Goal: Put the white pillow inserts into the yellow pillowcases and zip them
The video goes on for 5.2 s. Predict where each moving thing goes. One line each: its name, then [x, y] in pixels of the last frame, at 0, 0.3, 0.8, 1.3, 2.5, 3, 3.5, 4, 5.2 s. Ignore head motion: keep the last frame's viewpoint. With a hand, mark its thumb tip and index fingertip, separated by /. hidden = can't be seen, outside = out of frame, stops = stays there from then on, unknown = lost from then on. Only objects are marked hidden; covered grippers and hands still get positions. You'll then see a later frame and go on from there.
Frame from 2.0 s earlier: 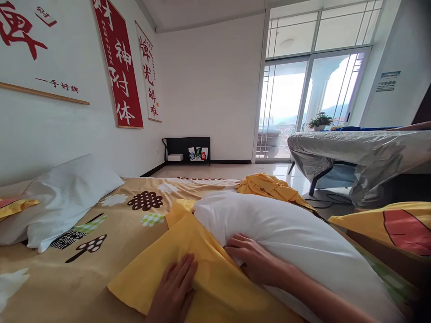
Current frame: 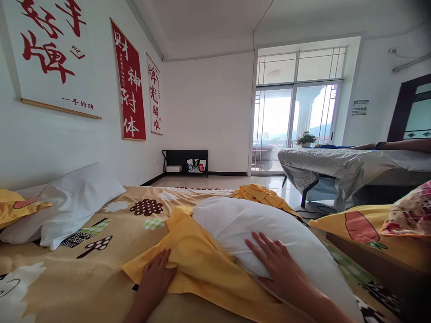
white pillow insert: [273, 240] [272, 242] [273, 248] [277, 251] [279, 250] [276, 249] [272, 245] [263, 243] [287, 253]
yellow pillowcase: [191, 257] [190, 258] [191, 259] [191, 259] [190, 261] [192, 258] [189, 253] [188, 262] [197, 265]
left hand: [172, 271]/[176, 268] [171, 271]/[175, 264] [171, 272]/[175, 265] [171, 273]/[174, 265] [160, 278]/[162, 275] [185, 293]/[195, 281] [206, 278]/[209, 285] [198, 305]/[198, 312] [164, 244]/[174, 257]
right hand: [265, 270]/[247, 242] [264, 269]/[246, 242] [263, 271]/[247, 243] [263, 271]/[248, 244] [274, 266]/[251, 244] [264, 272]/[248, 250] [247, 258]/[240, 249] [249, 266]/[239, 247] [234, 238]/[235, 243]

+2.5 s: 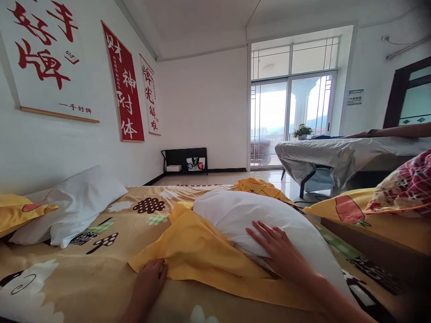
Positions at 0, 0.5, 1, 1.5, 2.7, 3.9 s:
white pillow insert: [271, 231] [269, 232] [265, 228] [256, 226] [274, 230] [274, 230]
yellow pillowcase: [193, 249] [194, 247] [191, 242] [190, 250] [198, 251] [204, 284]
left hand: [165, 265]/[167, 264] [189, 277]/[198, 267] [207, 263]/[210, 269] [201, 286]/[201, 292] [167, 235]/[177, 247] [174, 262]/[177, 267]
right hand: [268, 248]/[247, 230] [260, 254]/[245, 236] [245, 243]/[238, 235] [246, 249]/[237, 233] [230, 224]/[232, 229] [251, 267]/[268, 271]

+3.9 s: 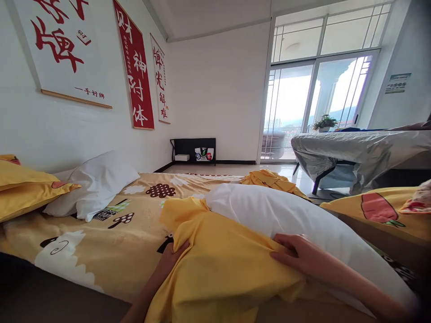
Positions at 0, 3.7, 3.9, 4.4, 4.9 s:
white pillow insert: [306, 231] [273, 205] [273, 195] stops
yellow pillowcase: [219, 265] hidden [214, 223] [214, 216] [215, 225]
right hand: [269, 255]/[285, 260] [258, 185]/[259, 185] [231, 202]/[239, 209] [231, 202]/[241, 209] [250, 218]/[247, 221]

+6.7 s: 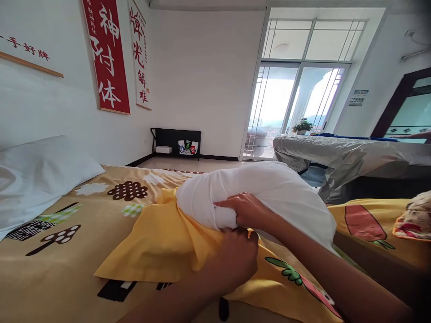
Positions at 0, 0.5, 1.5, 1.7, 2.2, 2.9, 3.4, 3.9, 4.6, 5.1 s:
white pillow insert: [263, 199] [263, 223] [261, 243] [259, 245] [257, 244] [248, 243] [249, 249] [242, 258] [269, 260] [269, 260]
yellow pillowcase: [182, 244] [188, 249] [161, 255] [170, 222] [168, 235] [177, 233] [160, 245] [164, 242] [169, 241] [165, 252]
left hand: [248, 251]/[252, 245] [208, 227]/[208, 234] [183, 240]/[190, 237] [201, 213]/[206, 219] [168, 258]/[170, 249] [204, 258]/[199, 276] [164, 267]/[167, 273] [138, 239]/[138, 240] [122, 222]/[131, 221] unknown
right hand: [239, 215]/[215, 204] [249, 232]/[232, 232] [233, 262]/[210, 249] [218, 271]/[209, 258] [219, 261]/[201, 241] [222, 241]/[205, 232] [240, 269]/[208, 257] [221, 287]/[206, 248] [215, 234]/[225, 236] [171, 224]/[176, 231]

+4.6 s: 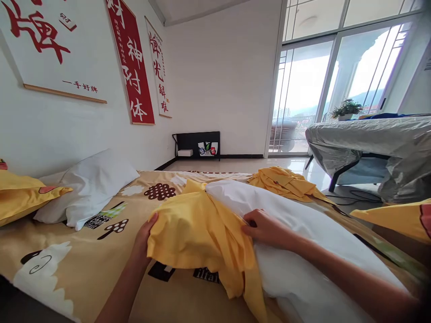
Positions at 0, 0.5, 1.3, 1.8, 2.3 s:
yellow pillowcase: [202, 233] [202, 241] stops
right hand: [245, 230]/[257, 232] [205, 217]/[209, 224] [184, 229]/[182, 233] [189, 213]/[190, 218] [178, 231]/[179, 237]

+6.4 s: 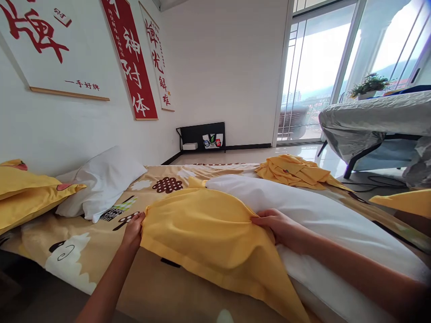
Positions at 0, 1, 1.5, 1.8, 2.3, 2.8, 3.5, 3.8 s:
white pillow insert: [323, 238] [323, 238] [323, 238] [323, 238] [323, 238] [312, 246] [330, 213] [339, 222]
yellow pillowcase: [212, 235] [218, 236] [214, 232] [208, 245] [208, 254] [210, 250] [195, 189] [192, 193]
left hand: [148, 212]/[147, 215] [192, 210]/[188, 213] [172, 186]/[174, 194] [178, 197]/[178, 205] [231, 212]/[227, 218] [240, 210]/[234, 219] [246, 226]/[245, 226] [263, 252]/[266, 247]
right hand: [247, 218]/[255, 223] [253, 206]/[253, 208] [259, 201]/[261, 208] [252, 224]/[252, 228] [251, 225]/[256, 229] [284, 193]/[291, 202] [314, 206]/[310, 204] [322, 192]/[323, 182]

